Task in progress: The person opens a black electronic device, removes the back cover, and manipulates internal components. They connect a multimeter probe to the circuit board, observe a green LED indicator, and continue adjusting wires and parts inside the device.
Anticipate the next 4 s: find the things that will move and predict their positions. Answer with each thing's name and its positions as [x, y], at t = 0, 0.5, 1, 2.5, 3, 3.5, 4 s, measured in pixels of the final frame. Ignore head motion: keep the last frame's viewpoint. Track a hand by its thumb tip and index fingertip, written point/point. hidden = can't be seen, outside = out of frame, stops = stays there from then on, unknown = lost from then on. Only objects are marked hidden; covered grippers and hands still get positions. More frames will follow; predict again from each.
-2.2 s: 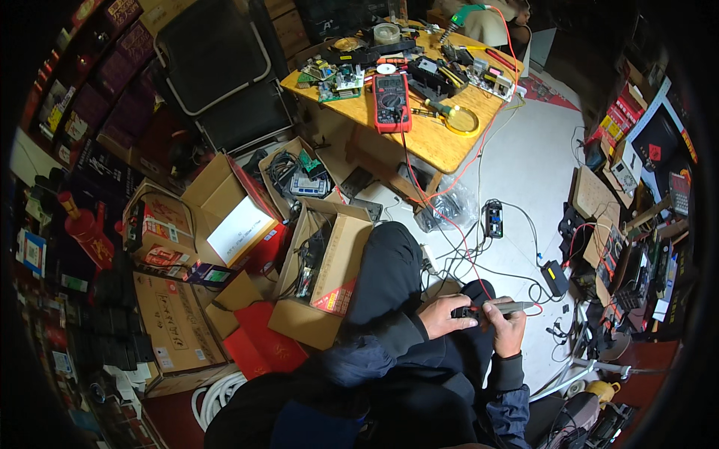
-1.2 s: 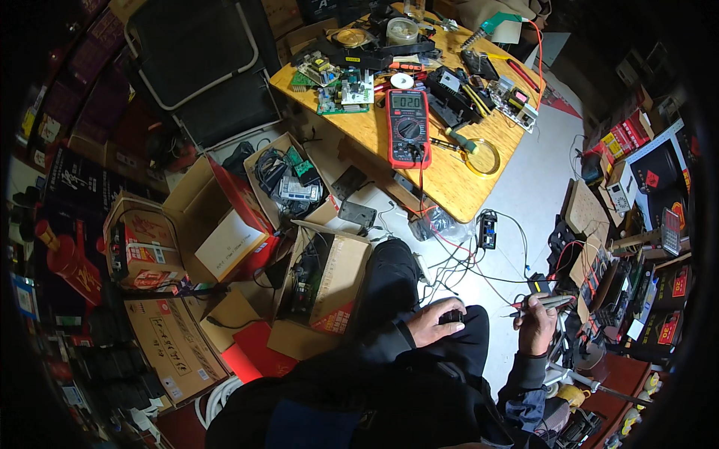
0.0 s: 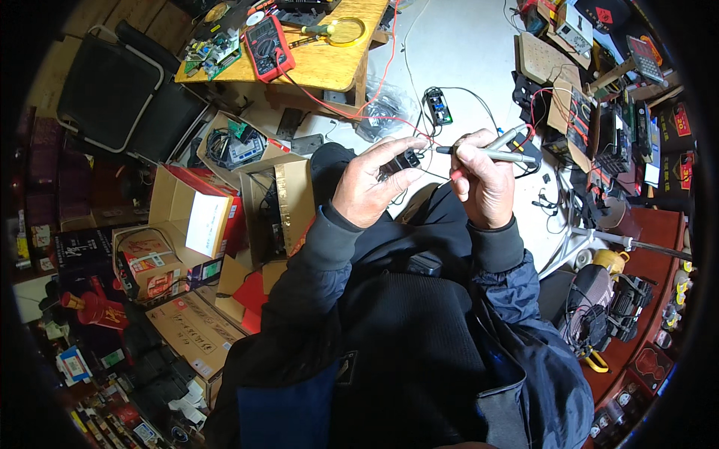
pair of grey multimeter probes: [490, 150] [497, 152] [489, 146] [479, 154] [481, 152] [482, 152] [476, 155]
black charger output plug: [400, 164] [417, 170] [420, 172] [421, 174] [421, 173] [421, 173] [414, 171]
left hand: [418, 175]/[421, 144] [431, 183]/[437, 152] [433, 180]/[437, 153] [443, 182]/[441, 156] [442, 182]/[441, 155] [443, 181]/[442, 156] [436, 167]/[439, 165]
right hand: [465, 149]/[462, 148] [458, 157]/[463, 160] [466, 160]/[466, 160] [469, 165]/[465, 155] [469, 162]/[466, 157] [469, 163]/[465, 156] [458, 167]/[455, 159]

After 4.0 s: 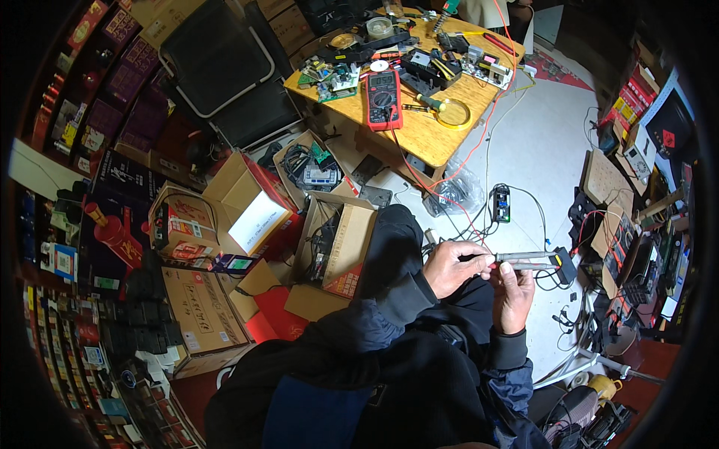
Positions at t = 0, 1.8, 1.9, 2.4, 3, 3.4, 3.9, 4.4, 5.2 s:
pair of grey multimeter probes: [524, 260] [525, 259] [525, 259] [527, 262] [543, 269] [543, 219] [426, 74] [416, 92] [416, 92]
black charger output plug: [471, 258] [470, 258] [470, 258] [473, 266] [449, 252] [416, 250] [416, 254] [410, 254] [476, 278]
left hand: [490, 261]/[492, 260] [489, 260]/[492, 260] [489, 260]/[492, 260] [491, 270]/[492, 269] [452, 266]/[465, 250] [415, 257]/[425, 242] [410, 251]/[421, 248] [406, 251]/[418, 247] [416, 265]/[424, 257]
right hand: [506, 266]/[505, 258] [507, 265]/[506, 261] [508, 265]/[507, 260] [527, 263]/[516, 255] [545, 265]/[531, 271] [533, 222]/[525, 222] [418, 79]/[429, 90] [450, 107]/[454, 109] [465, 284]/[468, 281]

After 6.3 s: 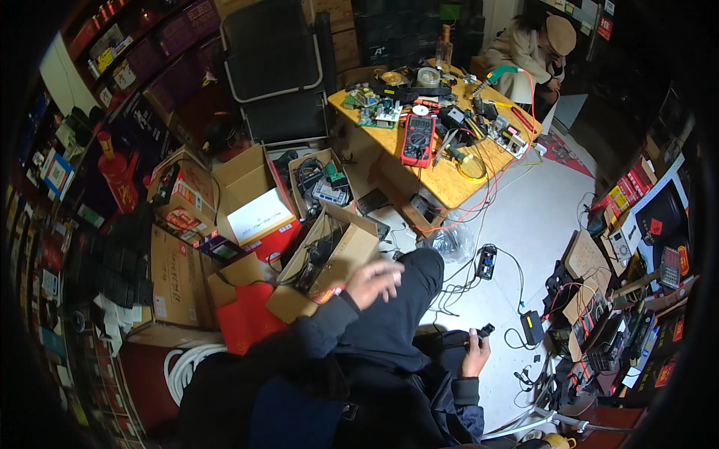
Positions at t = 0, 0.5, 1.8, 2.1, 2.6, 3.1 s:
black charger output plug: [484, 331] [482, 350] [512, 314] [518, 333] stops
black plastic device cover: [422, 91] [422, 91] [481, 282] [480, 299] [472, 305] [472, 303]
left hand: [396, 273]/[402, 268] [401, 115]/[403, 107] [485, 270]/[484, 251] [483, 292]/[490, 268] [471, 301]/[478, 286] [472, 300]/[479, 286]
right hand: [475, 331]/[469, 335] [474, 347]/[469, 352] [498, 313]/[497, 307] [501, 328]/[503, 321] stops

